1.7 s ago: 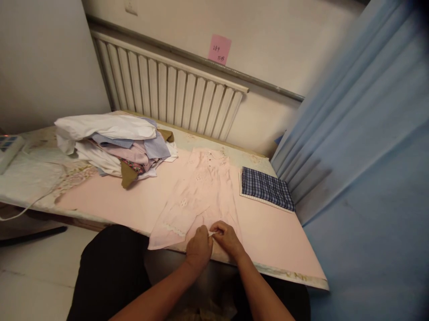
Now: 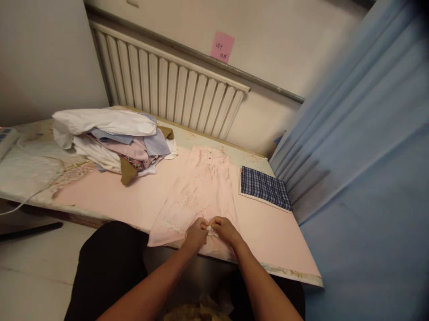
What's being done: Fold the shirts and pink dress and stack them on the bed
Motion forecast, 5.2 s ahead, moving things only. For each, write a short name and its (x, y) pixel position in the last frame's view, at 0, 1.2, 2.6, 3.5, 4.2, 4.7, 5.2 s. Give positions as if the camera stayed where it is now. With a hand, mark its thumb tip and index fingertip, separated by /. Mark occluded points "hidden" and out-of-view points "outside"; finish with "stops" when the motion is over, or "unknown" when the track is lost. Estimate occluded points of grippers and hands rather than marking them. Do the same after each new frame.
left hand: (205, 232)/(208, 226) (204, 232)/(208, 227) (204, 228)/(204, 228) (204, 235)/(205, 231) (206, 235)/(206, 232) (204, 236)/(206, 234) (185, 231)/(189, 232)
right hand: (214, 227)/(210, 229) (215, 228)/(211, 225) (215, 227)/(211, 226) (228, 238)/(221, 233) (224, 241)/(219, 235) (223, 240)/(217, 238) (209, 225)/(205, 213)

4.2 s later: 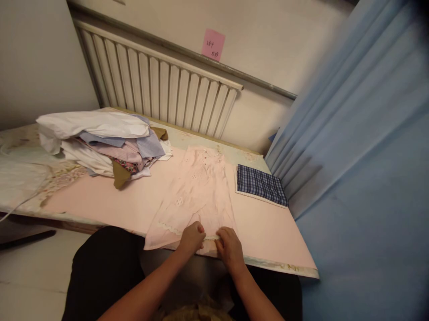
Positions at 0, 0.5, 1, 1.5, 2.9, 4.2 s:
left hand: (203, 235)/(203, 232) (201, 236)/(203, 234) (181, 233)/(185, 233) (179, 232)/(181, 234) (179, 233)/(182, 233) (196, 214)/(200, 204)
right hand: (221, 240)/(216, 235) (220, 239)/(214, 237) (206, 225)/(202, 214) (201, 227)/(199, 214) stops

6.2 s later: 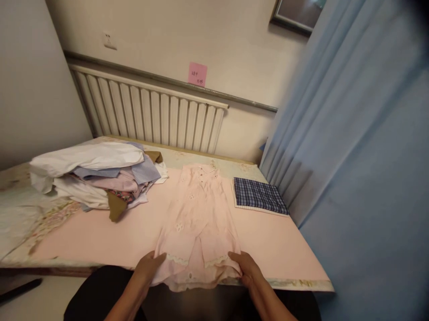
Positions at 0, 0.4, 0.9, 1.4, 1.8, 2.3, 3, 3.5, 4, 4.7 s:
pink buttoned dress: (200, 220) (199, 226) (201, 240) (200, 216) (200, 206) stops
left hand: (167, 253)/(166, 255) (165, 263)/(169, 259) unknown
right hand: (227, 253)/(226, 254) (237, 255)/(230, 252) (255, 307)/(249, 282) unknown

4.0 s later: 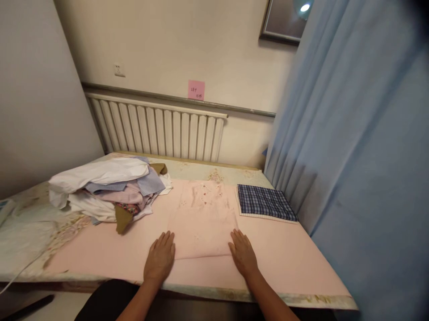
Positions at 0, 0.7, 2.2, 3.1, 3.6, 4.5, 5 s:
pink buttoned dress: (204, 218) (204, 218) (202, 217) (203, 217) (203, 218) (204, 231) (205, 230)
left hand: (173, 245)/(174, 234) (173, 246)/(174, 234) (159, 250)/(161, 247) (163, 258)/(169, 254) (160, 258)/(169, 253) (199, 246)/(204, 233) (204, 238)/(202, 225)
right hand: (231, 243)/(231, 233) (232, 245)/(231, 234) (232, 245)/(231, 236) (241, 250)/(237, 238) (243, 250)/(236, 248) (222, 247)/(215, 236) (219, 237)/(221, 225)

